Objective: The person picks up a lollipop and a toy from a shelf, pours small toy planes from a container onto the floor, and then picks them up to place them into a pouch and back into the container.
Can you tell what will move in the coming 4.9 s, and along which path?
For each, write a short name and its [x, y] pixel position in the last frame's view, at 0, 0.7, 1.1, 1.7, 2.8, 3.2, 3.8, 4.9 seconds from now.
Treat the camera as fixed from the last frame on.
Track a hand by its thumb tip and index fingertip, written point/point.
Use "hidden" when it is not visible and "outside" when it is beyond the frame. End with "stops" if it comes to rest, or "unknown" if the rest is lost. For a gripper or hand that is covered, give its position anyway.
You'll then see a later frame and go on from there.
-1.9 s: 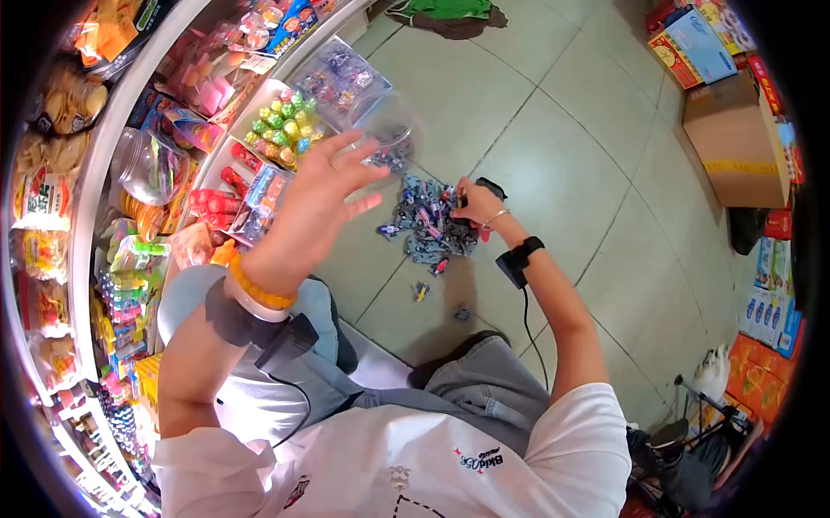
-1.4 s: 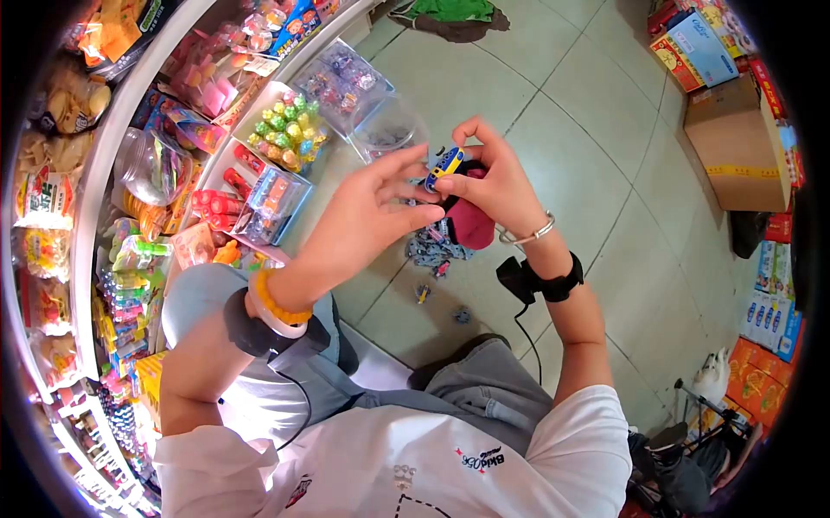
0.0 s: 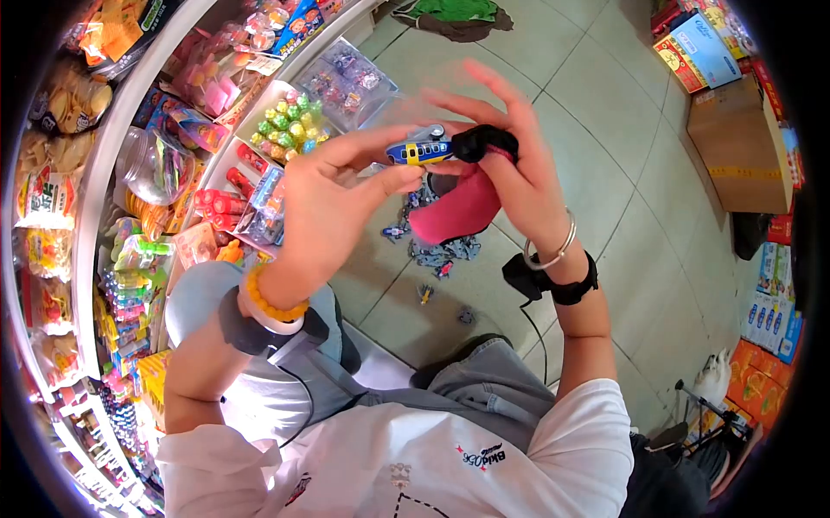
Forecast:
red and black cloth: [460, 197] [435, 172] [480, 193] [533, 172] [489, 182] [499, 196] [457, 230] [533, 202]
white and red toy plane: hidden hidden hidden hidden [471, 154] [469, 162] [472, 174] hidden
left hand: [409, 176]/[403, 134] [396, 143]/[411, 144] [396, 153]/[402, 148] [359, 114]/[352, 106] [405, 160]/[404, 147] [448, 184]/[451, 137] [426, 206]/[454, 167] [372, 106]/[365, 89]
right hand: [476, 143]/[471, 66] [429, 174]/[430, 110] [472, 157]/[451, 130] [531, 128]/[525, 107] [478, 172]/[480, 144] [488, 190]/[484, 142] [437, 204]/[454, 156] [515, 169]/[500, 156]

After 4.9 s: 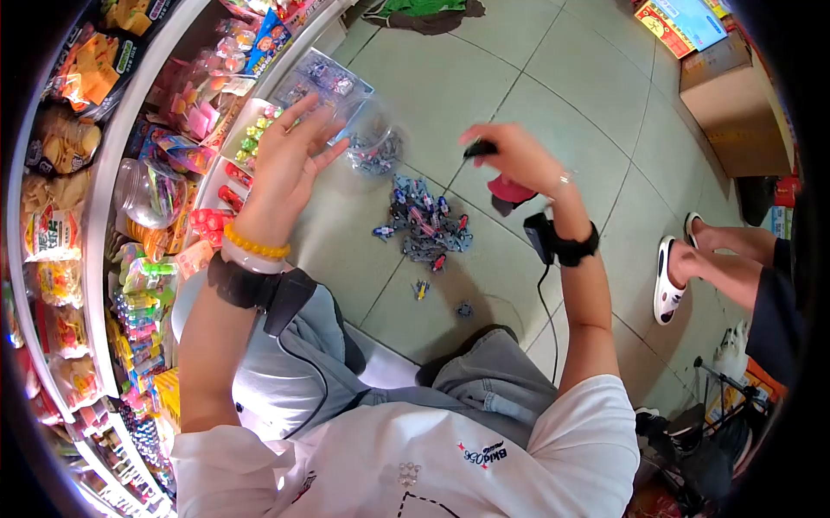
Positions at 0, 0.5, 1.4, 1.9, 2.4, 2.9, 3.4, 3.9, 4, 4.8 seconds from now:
red and black cloth: [507, 185] [466, 229] [477, 177] [413, 229] [435, 223] [447, 225] [449, 214] [591, 74] [621, 23] [381, 36]
left hand: [323, 114]/[319, 97] [332, 141]/[336, 124] [329, 156]/[339, 135] [282, 153]/[290, 133] [286, 155]/[294, 137] [300, 155]/[306, 136] [352, 124]/[362, 100] unknown
right hand: [485, 153]/[467, 143] [455, 227]/[456, 213] [463, 147]/[464, 130] [416, 235]/[410, 224] [396, 232]/[395, 227] [396, 234]/[392, 231] [409, 220]/[401, 210] [623, 28]/outside unknown

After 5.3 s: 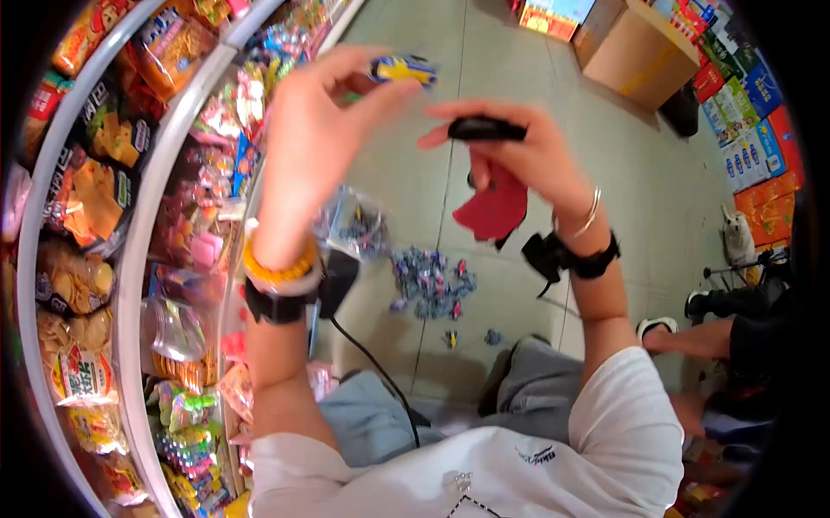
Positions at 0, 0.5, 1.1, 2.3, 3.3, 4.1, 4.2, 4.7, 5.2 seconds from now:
red and black cloth: [493, 201] [499, 270] [519, 311] [482, 245] [481, 265] [508, 247] [513, 265] [506, 251] [506, 251]
blue and yellow toy plane: [402, 71] [343, 209] hidden hidden hidden hidden hidden hidden hidden
white and red toy plane: [493, 337] [493, 337] hidden [478, 205] [472, 194] hidden hidden hidden hidden
left hand: [395, 91]/[389, 66] [349, 219]/[337, 205] [345, 191]/[337, 177] [459, 216]/[462, 196] [460, 223]/[471, 183] [342, 214]/[330, 191] [339, 208]/[328, 179] [391, 190]/[390, 151] [386, 196]/[377, 162]
right hand: [479, 145]/[438, 122] [490, 280]/[479, 271] [491, 336]/[483, 330] [475, 224]/[480, 196] [469, 223]/[444, 158] [514, 255]/[494, 233] [539, 281]/[514, 255] [569, 418]/[565, 414] [562, 410]/[562, 409]

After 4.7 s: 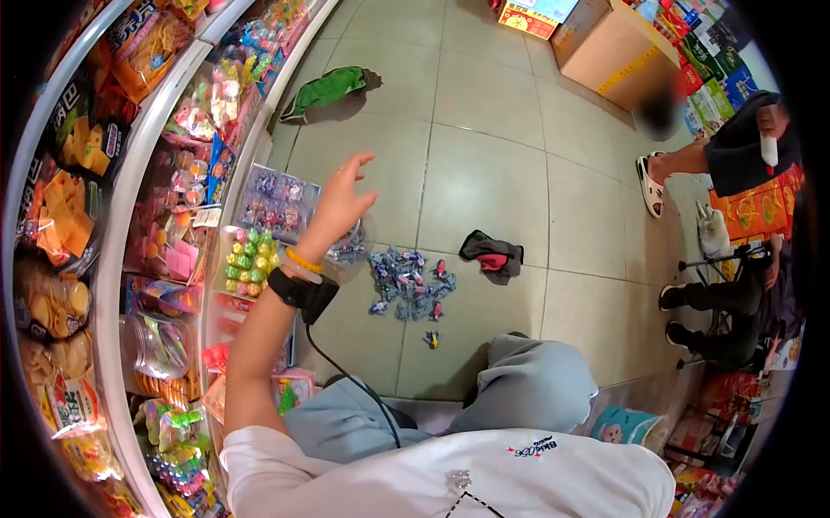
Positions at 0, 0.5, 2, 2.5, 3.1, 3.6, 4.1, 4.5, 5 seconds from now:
red and black cloth: [493, 256] [493, 256] [486, 251] [456, 335] [446, 346] [455, 284] [466, 274] [463, 280] [458, 285]
blue and yellow toy plane: [432, 339] [432, 339] [432, 339] [432, 339] [436, 312] [441, 276] [451, 259] [441, 254] [384, 242]
left hand: [374, 195]/[373, 155] [369, 202]/[359, 167] [491, 490]/[510, 478] [448, 511]/[480, 502] [440, 338]/[456, 316] [414, 266]/[419, 246] [433, 270]/[446, 245] [427, 267]/[436, 236] [430, 277]/[445, 253]
right hand: [554, 412]/[550, 408] [547, 404]/[546, 403] [491, 257]/[483, 248] [460, 346]/[440, 334] [431, 344]/[423, 340] [452, 283]/[444, 264] [467, 258]/[453, 244] [459, 265]/[453, 256] [449, 270]/[430, 259]

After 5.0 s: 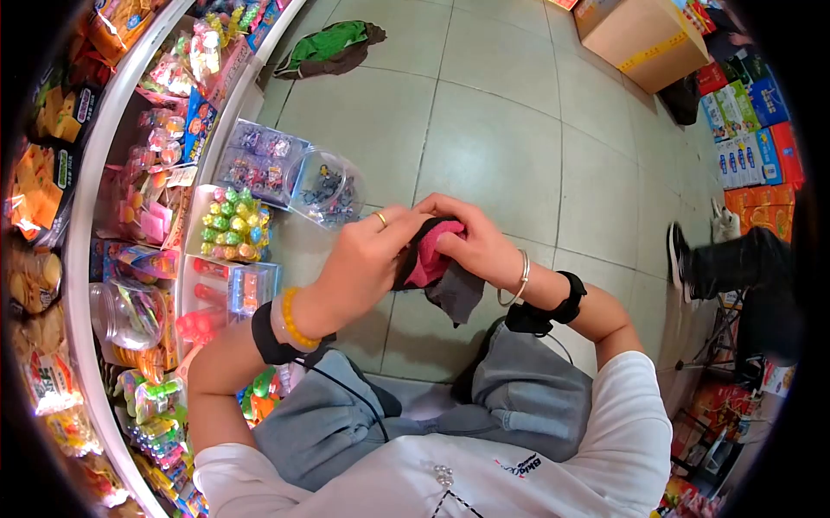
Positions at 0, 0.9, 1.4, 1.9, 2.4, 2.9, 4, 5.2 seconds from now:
red and black cloth: [438, 264] [481, 247] stops
blue and yellow toy plane: [356, 201] [296, 186] hidden hidden hidden hidden hidden hidden
handful of toy planes: hidden hidden [394, 229] [387, 236] [379, 201] hidden hidden hidden
handful of toy planes: hidden hidden hidden hidden [361, 226] [361, 226] [338, 192] hidden
left hand: [412, 248]/[431, 219] [300, 194]/[291, 177] [308, 193]/[293, 157] [312, 204]/[296, 173] [298, 195]/[289, 169] stops
right hand: [437, 241]/[413, 225] [486, 252]/[481, 236] [395, 272]/[381, 221] [387, 252]/[378, 228] [378, 208]/[372, 191] [361, 193]/[364, 170] [335, 216]/[328, 201] [395, 296]/[382, 286]

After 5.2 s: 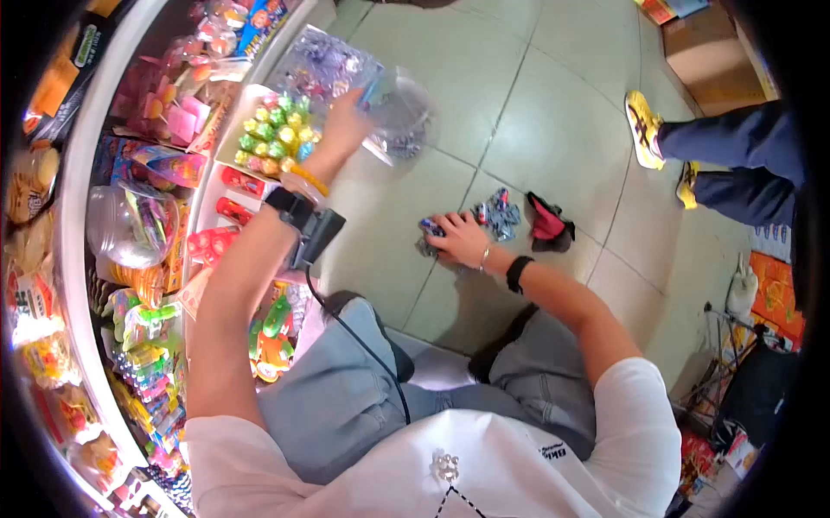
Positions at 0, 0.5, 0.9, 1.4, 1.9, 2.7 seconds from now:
handful of toy planes: [434, 233] [438, 207] [382, 92] hidden hidden hidden
black toy vehicle: [429, 193] [429, 193] [429, 193] [429, 193] [470, 247] hidden
left hand: [373, 121]/[366, 92] [347, 102]/[338, 69] [364, 117]/[363, 83] [362, 126]/[361, 94] [368, 128]/[361, 98] [359, 133]/[361, 95]
right hand: [443, 253]/[433, 239] [446, 228]/[438, 214] [398, 127]/[386, 104] [484, 295]/[447, 260] [475, 258]/[464, 252] [477, 171]/[484, 136]

